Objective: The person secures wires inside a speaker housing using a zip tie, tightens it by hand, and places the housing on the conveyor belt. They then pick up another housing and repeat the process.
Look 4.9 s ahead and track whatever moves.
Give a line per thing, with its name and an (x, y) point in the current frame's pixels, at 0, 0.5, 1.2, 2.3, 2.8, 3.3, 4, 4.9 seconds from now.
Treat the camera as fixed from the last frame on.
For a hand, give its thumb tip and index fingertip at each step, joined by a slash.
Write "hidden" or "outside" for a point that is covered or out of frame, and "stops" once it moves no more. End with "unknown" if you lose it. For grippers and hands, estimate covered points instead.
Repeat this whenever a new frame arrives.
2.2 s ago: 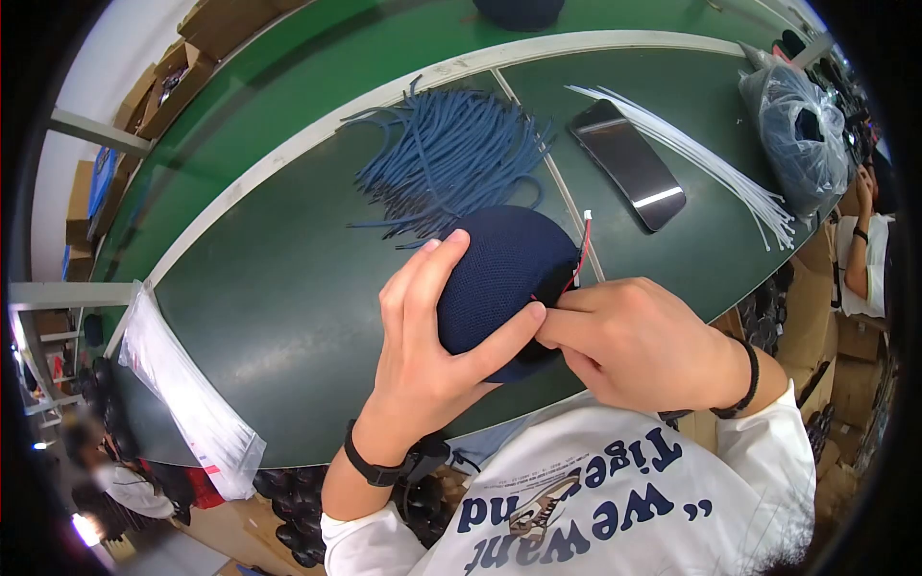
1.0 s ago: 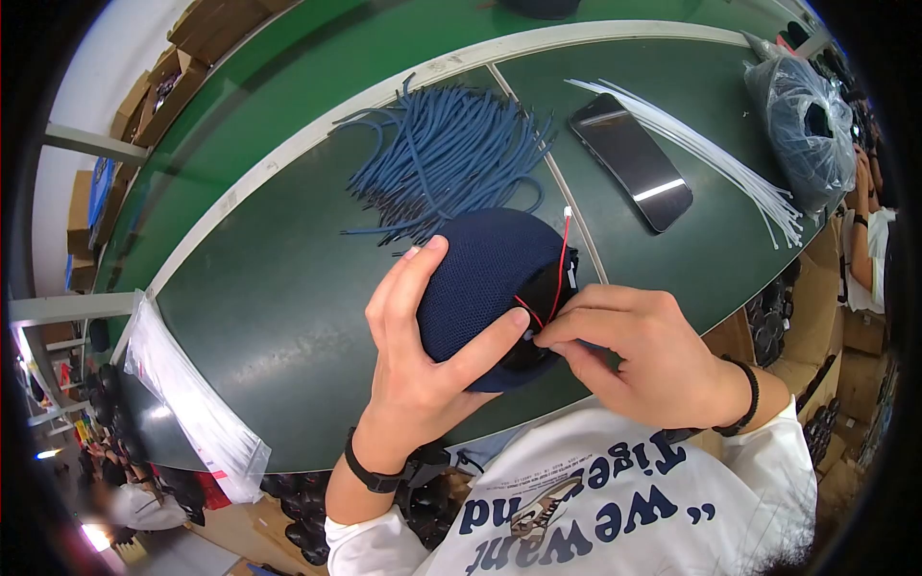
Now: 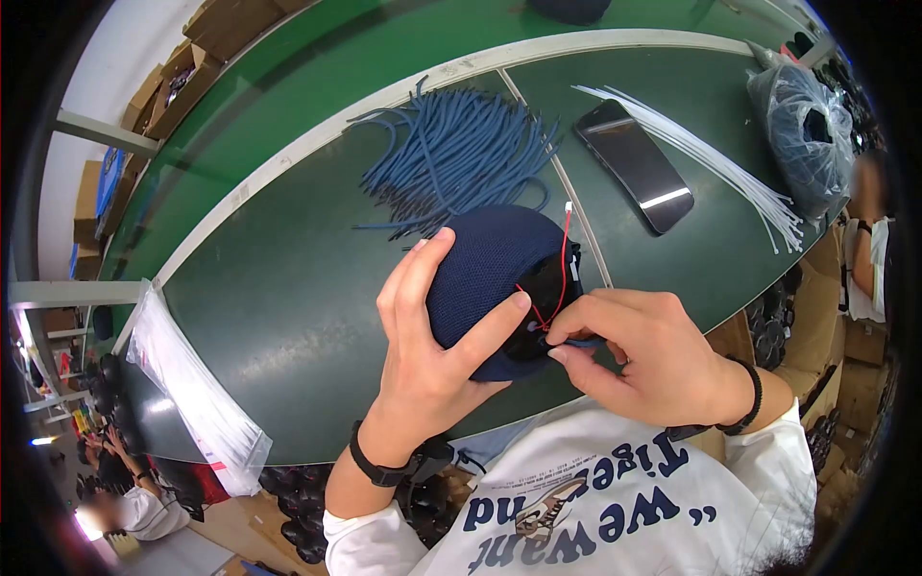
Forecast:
navy fabric-covered speaker housing: (501, 291) (502, 291) (318, 51) outside stops
navy fabric-covered speaker housing: (568, 7) (568, 7) (568, 7) (415, 106) (342, 379) (348, 375) (346, 339) (348, 316)
white zip tie: hidden hidden (694, 105) outside (455, 45) (382, 170) (425, 157) (417, 202)
left hand: (513, 355)/(527, 295) (513, 353)/(527, 297) (349, 65)/(280, 52) (530, 303)/(182, 147) (389, 449)/(249, 358) (289, 371)/(206, 303) (320, 251)/(315, 243) (311, 255)/(310, 244)
right hand: (568, 358)/(566, 339) (558, 355)/(555, 337) (727, 131)/(731, 131) (532, 2)/(417, 57) (453, 197)/(481, 220) (430, 155)/(424, 163) (454, 149)/(460, 152) (421, 215)/(419, 203)

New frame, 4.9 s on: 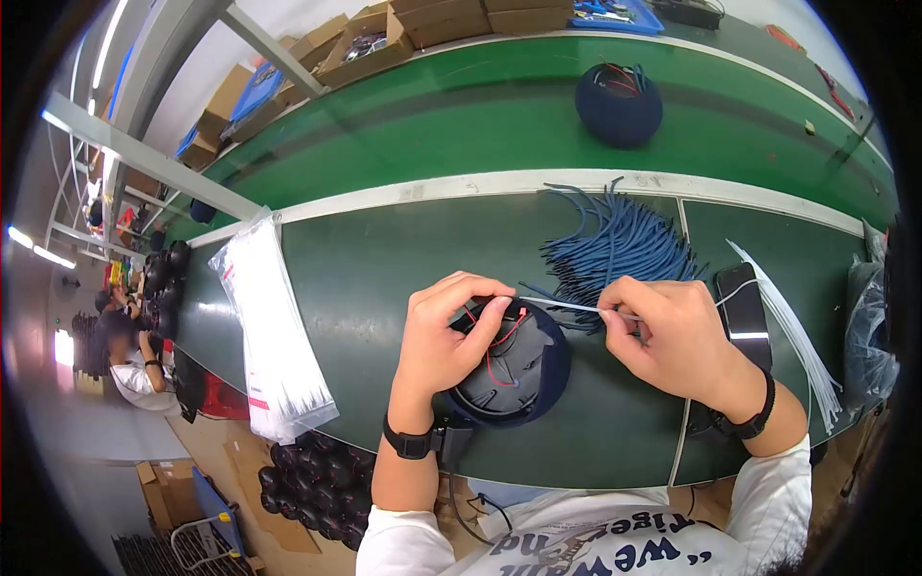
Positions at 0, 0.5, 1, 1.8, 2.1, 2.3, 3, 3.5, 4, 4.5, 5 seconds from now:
navy fabric-covered speaker housing: (507, 363) (505, 363) (505, 363) (519, 378) (519, 381) (519, 379) (528, 382) (536, 385) (534, 386) (533, 388) (530, 394)
white zip tie: (612, 311) (611, 315) (615, 317) (618, 339) (616, 332) (605, 306) (581, 319) (581, 311) (564, 319) (555, 334) (559, 330)
left hand: (501, 302)/(505, 293) (501, 299)/(504, 293) (502, 302)/(506, 293) (543, 316)/(545, 304) (544, 319)/(547, 307) (538, 316)/(541, 303) (547, 324)/(549, 310) (547, 326)/(550, 312) (540, 325)/(545, 313) (544, 327)/(545, 314) (544, 332)/(542, 320)
right hand: (610, 321)/(616, 314) (609, 323)/(615, 319) (608, 324)/(614, 319) (565, 322)/(573, 317) (580, 320)/(589, 314) (614, 308)/(624, 307) (596, 319)/(609, 318) (602, 311)/(608, 307) (580, 320)/(583, 318) (571, 330)/(577, 324) (572, 330)/(578, 326)

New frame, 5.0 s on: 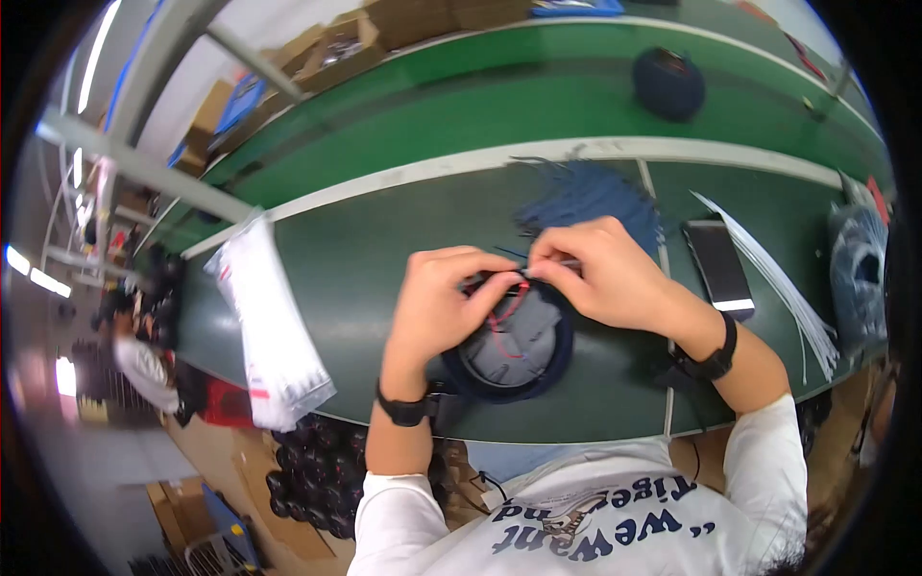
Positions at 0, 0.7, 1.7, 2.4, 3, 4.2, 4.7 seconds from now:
navy fabric-covered speaker housing: (507, 338) (503, 343) (522, 343) (524, 344) (526, 346) (531, 330) (531, 332)
white zip tie: (524, 271) (540, 272) (589, 307) (573, 293) (584, 307) (565, 383) (558, 389)
left hand: (513, 278)/(511, 267) (501, 286)/(483, 257) (564, 375)/(558, 361) (552, 283)/(561, 273) (559, 319)/(571, 310) (538, 394)/(479, 281) (543, 407)/(488, 283)
right hand: (537, 270)/(544, 268) (562, 239)/(570, 240) (608, 273)/(594, 274) (576, 296)/(574, 287) (597, 263)/(588, 271) (554, 390)/(562, 268) (559, 395)/(554, 274)

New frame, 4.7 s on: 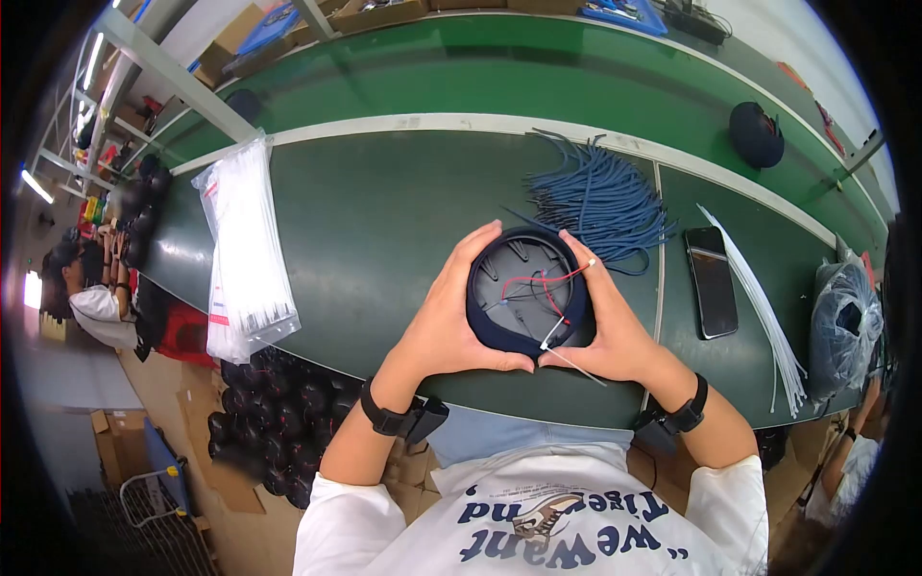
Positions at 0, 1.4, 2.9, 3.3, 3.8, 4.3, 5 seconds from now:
left hand: (527, 372)/(498, 229) (543, 366)/(547, 311) (498, 271)/(501, 238) (498, 278)/(507, 265) (505, 319)/(491, 310) (519, 342)/(498, 287) (508, 351)/(490, 267)
right hand: (544, 364)/(564, 236) (571, 376)/(581, 349) (576, 259)/(564, 227) (550, 294)/(546, 254) (555, 269)/(560, 258) (554, 288)/(554, 261) (590, 299)/(578, 261)

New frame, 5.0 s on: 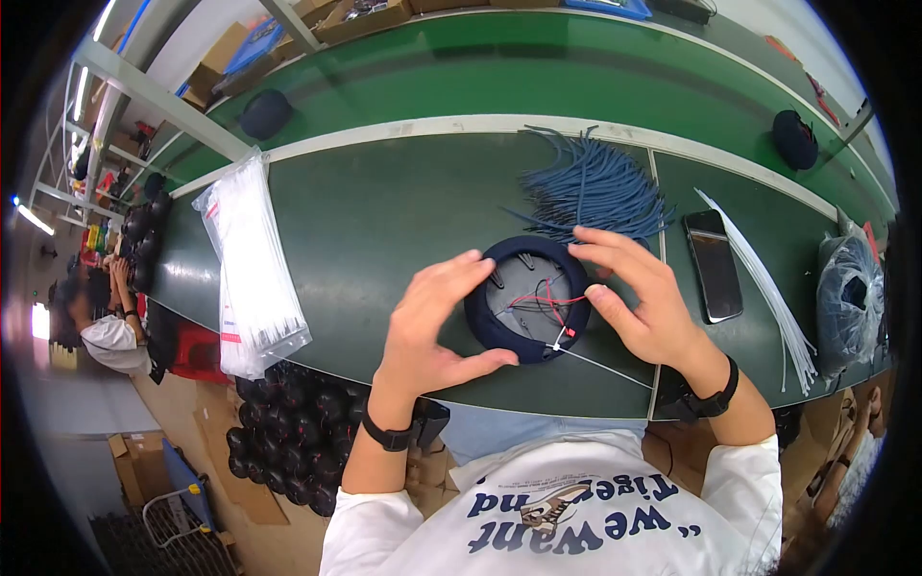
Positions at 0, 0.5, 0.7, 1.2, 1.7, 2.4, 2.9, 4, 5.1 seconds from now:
navy fabric-covered speaker housing: (527, 300) (532, 296) (534, 296) (538, 298) (537, 295) (552, 291) (565, 287) stops
white zip tie: (571, 353) (571, 353) (571, 353) (566, 358) (563, 358) (594, 347) (617, 326) (647, 309) (617, 318)
left hand: (514, 350)/(490, 271) (547, 361)/(488, 241) (547, 371)/(492, 234) (528, 369)/(493, 236) (530, 362)/(503, 231) (568, 358)/(506, 242) (595, 333)/(555, 242) (567, 289)/(584, 265) (542, 246)/(540, 252)
right hand: (590, 294)/(576, 257) (581, 327)/(571, 307) (576, 323)/(581, 302) (561, 373)/(571, 234) (559, 361)/(577, 236) (638, 359)/(626, 343) (621, 338)/(629, 322) (674, 298)/(703, 279) (625, 336)/(627, 324)

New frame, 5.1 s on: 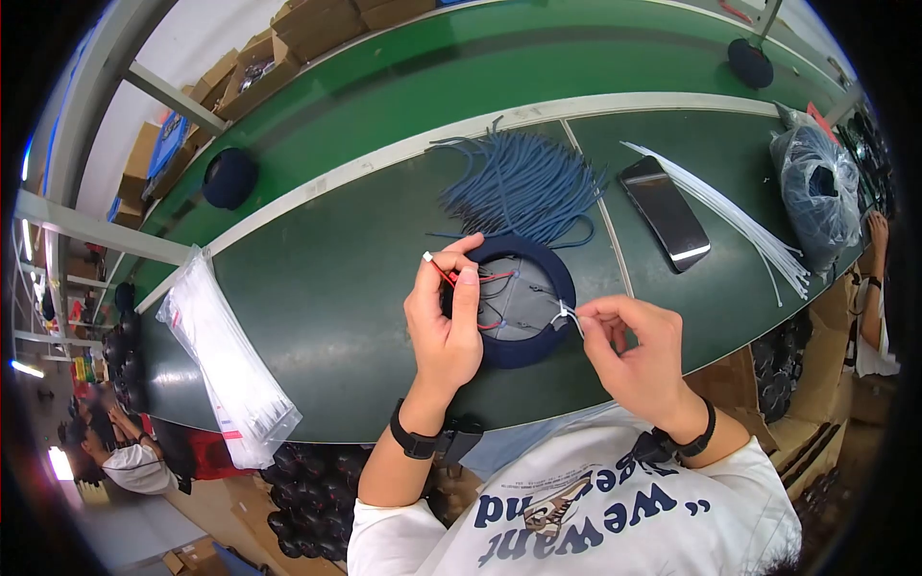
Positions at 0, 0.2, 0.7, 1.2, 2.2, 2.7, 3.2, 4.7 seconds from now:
navy fabric-covered speaker housing: (511, 301) (510, 306) (506, 310) (508, 313) (505, 316) (499, 316) (509, 309) (555, 316)
white zip tie: (571, 312) (568, 308) (567, 305) (570, 305) hidden hidden (580, 295) (580, 295)
left hand: (470, 268)/(472, 272) (473, 271)/(478, 267) (471, 271)/(476, 270) (473, 272)/(477, 273) (478, 273)/(482, 276) (469, 275)/(480, 269) (479, 275)/(476, 255) (552, 215)/(546, 200)
right hand: (587, 325)/(584, 313) (582, 306)/(581, 285) (583, 338)/(570, 309) (589, 331)/(574, 306) (547, 305)/(542, 285) (542, 292)/(544, 280) (556, 237)/(561, 209) (617, 156)/(562, 127)

